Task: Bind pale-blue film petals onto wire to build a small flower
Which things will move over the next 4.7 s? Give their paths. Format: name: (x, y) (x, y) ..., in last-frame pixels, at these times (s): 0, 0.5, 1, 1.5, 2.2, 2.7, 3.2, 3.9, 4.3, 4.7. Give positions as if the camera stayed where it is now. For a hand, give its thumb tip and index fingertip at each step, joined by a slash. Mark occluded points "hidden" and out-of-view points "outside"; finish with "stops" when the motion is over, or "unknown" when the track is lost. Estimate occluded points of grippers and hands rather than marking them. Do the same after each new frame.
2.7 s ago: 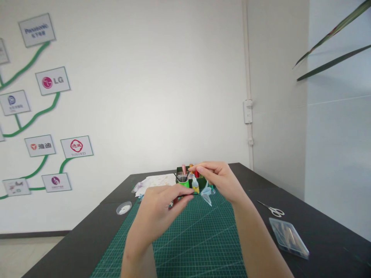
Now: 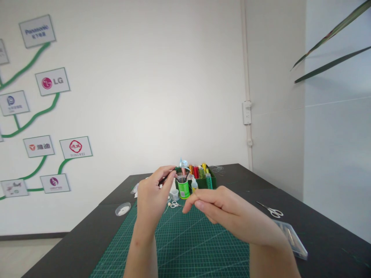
pale-blue film flower on wire stem: (184, 164) (185, 164) (187, 164) (184, 163) (184, 162) (184, 162) (183, 162) (204, 191) (206, 197) (205, 197)
left hand: (173, 174)/(176, 169) (172, 175)/(176, 170) (174, 175)/(177, 170) (172, 173)/(173, 168) (171, 173)/(174, 168) (172, 174)/(173, 168) (172, 173)/(174, 168) (191, 195)/(193, 202) (192, 199)/(195, 205) (190, 200)/(193, 206)
right hand: (196, 202)/(185, 216) (196, 180)/(195, 192) (184, 184)/(180, 188) (191, 184)/(190, 190) (194, 194)/(189, 196) (179, 187)/(168, 174) (183, 179)/(174, 175) (201, 176)/(191, 181) (194, 169)/(186, 172) (191, 171)/(185, 176)

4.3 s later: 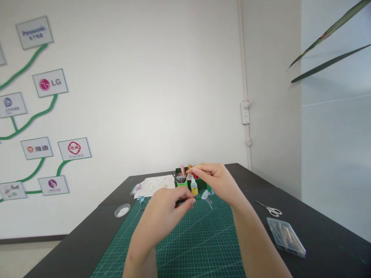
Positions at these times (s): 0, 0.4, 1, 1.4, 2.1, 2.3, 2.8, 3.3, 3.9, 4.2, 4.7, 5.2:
pale-blue film flower on wire stem: (206, 197) (205, 197) (204, 201) (204, 203) (204, 198) (201, 196) (197, 185) (192, 176) (185, 166) (182, 163) (188, 174) (201, 193)
left hand: (192, 199)/(195, 205) (190, 201)/(193, 206) (189, 203)/(189, 218) (189, 203)/(188, 223) (188, 203)/(191, 205) (186, 200)/(189, 197) (184, 191)/(188, 182) (178, 184)/(182, 179) (174, 177)/(177, 171) (173, 174)/(176, 169) (179, 179)/(181, 176) (187, 198)/(190, 199)
right hand: (194, 170)/(186, 173) (191, 172)/(185, 177) (191, 173)/(184, 175) (193, 172)/(185, 175) (190, 176)/(186, 183) (189, 180)/(185, 187) (188, 183)/(189, 197) (198, 164)/(198, 165) (180, 189)/(171, 178) (179, 181)/(174, 176) (190, 181)/(183, 186) (196, 170)/(189, 171)

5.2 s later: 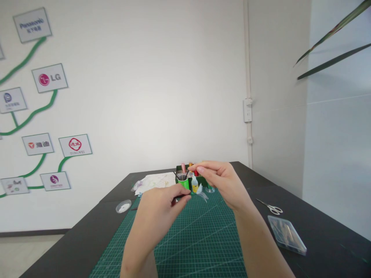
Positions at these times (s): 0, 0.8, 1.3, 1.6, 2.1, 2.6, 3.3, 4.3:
pale-blue film flower on wire stem: (201, 192) (189, 172) (183, 165) (184, 165) (183, 164) (186, 168) (207, 204) (187, 169)
left hand: (186, 197)/(189, 197) (176, 182)/(176, 169) (172, 175)/(175, 169) (174, 175)/(177, 169) (174, 175)/(176, 169) (176, 176)/(177, 174) (192, 205)/(195, 206) (173, 180)/(177, 168)
right hand: (196, 168)/(188, 170) (187, 181)/(186, 192) (207, 155)/(208, 164) (197, 170)/(190, 174) (185, 178)/(178, 181) (191, 184)/(178, 185) (200, 170)/(194, 171) (189, 183)/(191, 194)

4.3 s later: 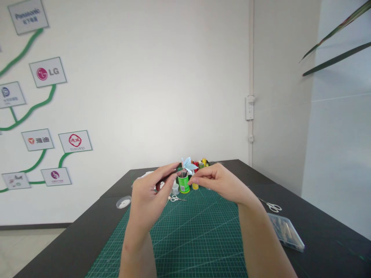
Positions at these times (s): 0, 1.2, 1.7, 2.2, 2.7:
pale-blue film flower on wire stem: (189, 166) (196, 175) (205, 192) (207, 193) (193, 164)
left hand: (174, 176)/(178, 165) (185, 180)/(192, 176) (189, 193)/(196, 191) (186, 195)/(191, 193) (180, 174)/(185, 165)
right hand: (190, 180)/(192, 191) (201, 178)/(193, 182) (199, 164)/(192, 165) (196, 167)/(188, 167) (193, 175)/(193, 185)

